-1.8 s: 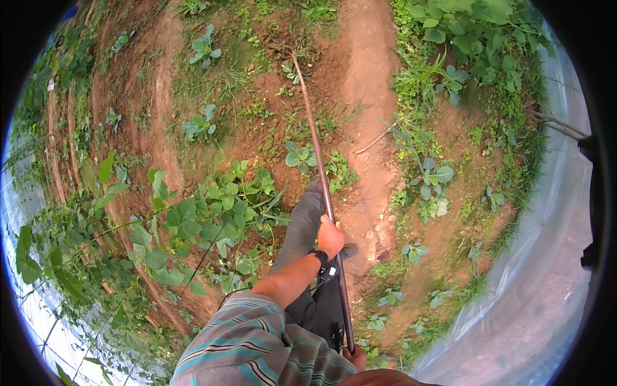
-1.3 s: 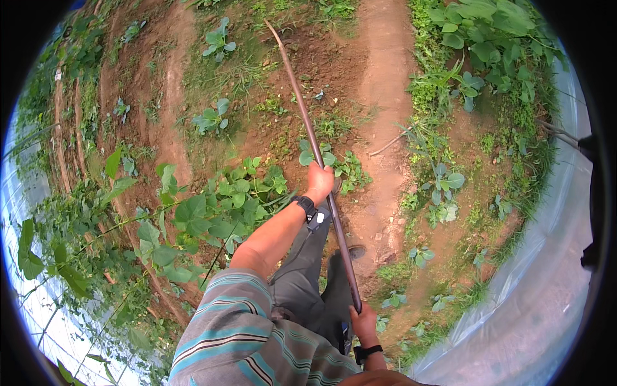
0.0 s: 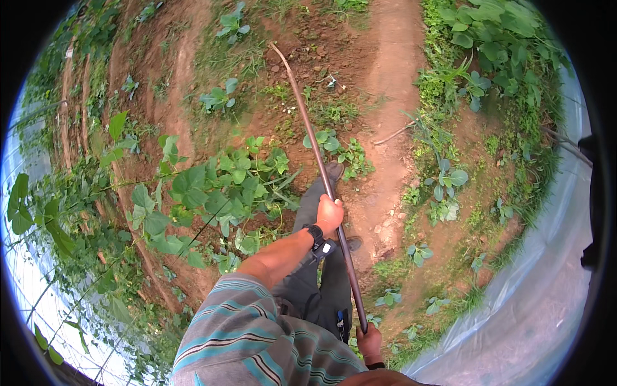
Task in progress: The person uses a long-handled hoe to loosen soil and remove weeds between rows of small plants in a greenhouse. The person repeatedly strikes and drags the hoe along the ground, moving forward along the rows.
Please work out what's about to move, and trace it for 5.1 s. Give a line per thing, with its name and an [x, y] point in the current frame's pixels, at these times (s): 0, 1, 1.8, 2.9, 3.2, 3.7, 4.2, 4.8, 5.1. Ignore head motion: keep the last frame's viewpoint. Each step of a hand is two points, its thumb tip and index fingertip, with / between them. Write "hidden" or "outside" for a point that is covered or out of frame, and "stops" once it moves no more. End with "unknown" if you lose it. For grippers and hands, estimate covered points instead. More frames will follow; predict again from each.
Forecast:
long-handled hoe: [327, 183] [328, 248] [306, 201] [345, 134] [358, 88] hidden hidden hidden outside
left hand: [339, 201]/[331, 202] [340, 261]/[334, 262] [316, 207]/[310, 210] [361, 163]/[355, 166] [327, 140]/[325, 144] [270, 128]/[272, 116] [226, 226]/[219, 202] [233, 245]/[228, 239] [256, 181]/[243, 172]
right hand: [357, 328]/[364, 330] [370, 359]/[376, 359] [355, 322]/[363, 322] [375, 311]/[385, 300] [437, 321]/[468, 302] unknown

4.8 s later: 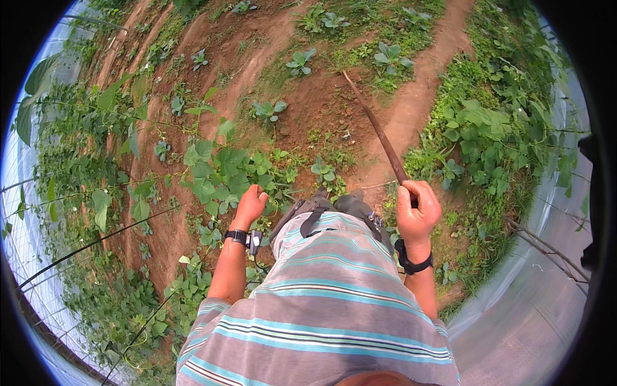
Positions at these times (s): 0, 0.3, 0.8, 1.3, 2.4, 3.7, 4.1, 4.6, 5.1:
long-handled hoe: [378, 130] [382, 132] [366, 147] [331, 167] [302, 196] [294, 192] [282, 135] [307, 165] [293, 122]
left hand: [265, 195]/[260, 193] [299, 165]/[293, 160] [365, 139]/[363, 146] [341, 176]/[339, 178] [310, 199]/[308, 204] [302, 193]/[300, 196] [285, 132]/[283, 137] [313, 168]/[310, 173] [298, 121]/[296, 126]
right hand: [401, 189]/[405, 184] [410, 199]/[416, 187] [379, 254]/[385, 247] [357, 291]/[363, 289] [354, 286]/[359, 285] [360, 276]/[364, 273] [322, 218]/[327, 218] [342, 267]/[347, 268] [322, 212]/[328, 212]

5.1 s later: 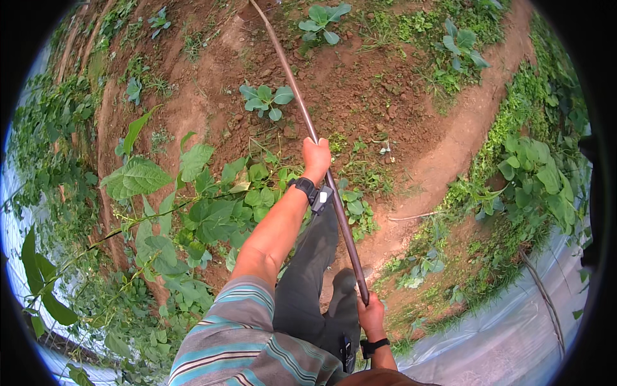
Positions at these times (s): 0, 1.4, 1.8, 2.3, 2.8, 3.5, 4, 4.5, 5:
long-handled hoe: [315, 143] [360, 219] [397, 151] [374, 228] [419, 166] [409, 210] [384, 257] [459, 199] [394, 250]
left hand: [324, 141]/[319, 147] [368, 238]/[360, 238] [400, 155]/[390, 156] [374, 249]/[369, 248] [418, 159]/[408, 158] [410, 219]/[401, 217] [381, 290]/[374, 288] [457, 192]/[449, 192] [389, 276]/[380, 274]
right hand: [357, 300]/[364, 298] [346, 372]/[352, 373] [356, 314]/[361, 315] [334, 379]/[339, 381] [371, 299]/[376, 296] [355, 339]/[360, 339] [321, 377]/[326, 379] [380, 304]/[383, 304] [317, 374]/[320, 376]

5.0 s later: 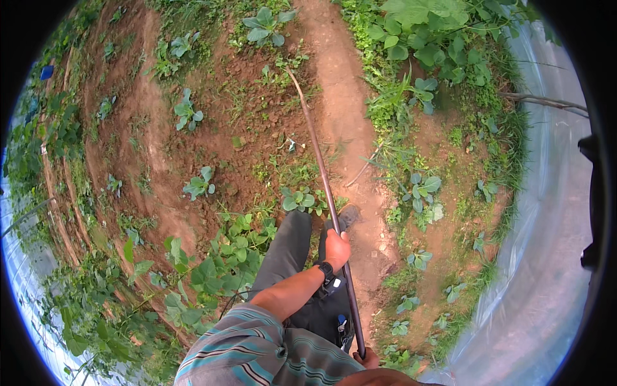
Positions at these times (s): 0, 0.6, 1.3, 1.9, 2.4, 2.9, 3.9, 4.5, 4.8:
long-handled hoe: [333, 210] [300, 192] [171, 222] [21, 130] hidden hidden hidden [74, 37] [83, 20]
left hand: [345, 233]/[337, 237] [302, 201]/[299, 205] [172, 230]/[176, 219] [140, 195]/[140, 183] [124, 172]/[125, 161] [104, 124]/[107, 117] unknown
right hand: [353, 355]/[360, 355] [358, 327]/[363, 326] [284, 312]/[290, 299] [85, 317]/[68, 313] unknown

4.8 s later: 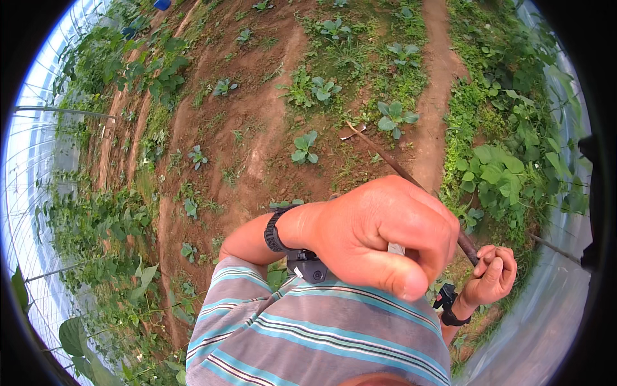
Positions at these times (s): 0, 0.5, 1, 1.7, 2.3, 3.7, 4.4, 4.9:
long-handled hoe: [409, 178] [404, 195] [351, 192] [328, 146] [334, 170] [325, 148] [337, 229] [335, 137]
left hand: [410, 285]/[417, 265] [391, 181]/[386, 191] [359, 193]/[358, 195] [330, 140]/[327, 145] [336, 166]/[333, 172] [327, 142]/[325, 148] [347, 229]/[346, 233] [339, 136]/[336, 141]
right hand: [499, 262]/[497, 252] [455, 312]/[460, 305] [400, 322]/[405, 323] [348, 239]/[354, 243] [361, 271]/[366, 274] [357, 246]/[362, 250] [399, 341]/[402, 339] [361, 240]/[365, 244]

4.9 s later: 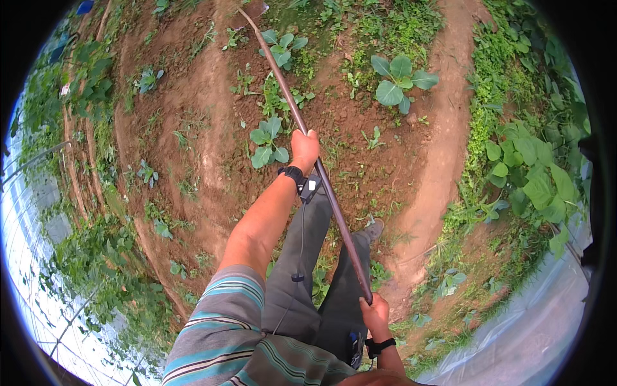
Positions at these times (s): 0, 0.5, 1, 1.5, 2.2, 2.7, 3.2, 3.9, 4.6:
long-handled hoe: [308, 140] [355, 181] [360, 243] [369, 203] [369, 246] [374, 230] [377, 219] [382, 217] [389, 191]
left hand: [315, 134]/[310, 141] [363, 183]/[357, 187] [371, 267]/[364, 269] [379, 218]/[371, 220] [380, 270]/[372, 272] [382, 242]/[373, 243] [389, 239]/[380, 241] [398, 247]/[387, 248] [402, 212]/[392, 213]
right hand: [362, 301]/[368, 303] [371, 335]/[375, 337] [370, 385]/outside [372, 351]/[375, 353] [361, 382]/[364, 385] [369, 365]/[373, 367] [377, 373]/[380, 375] outside [377, 364]/[378, 366]

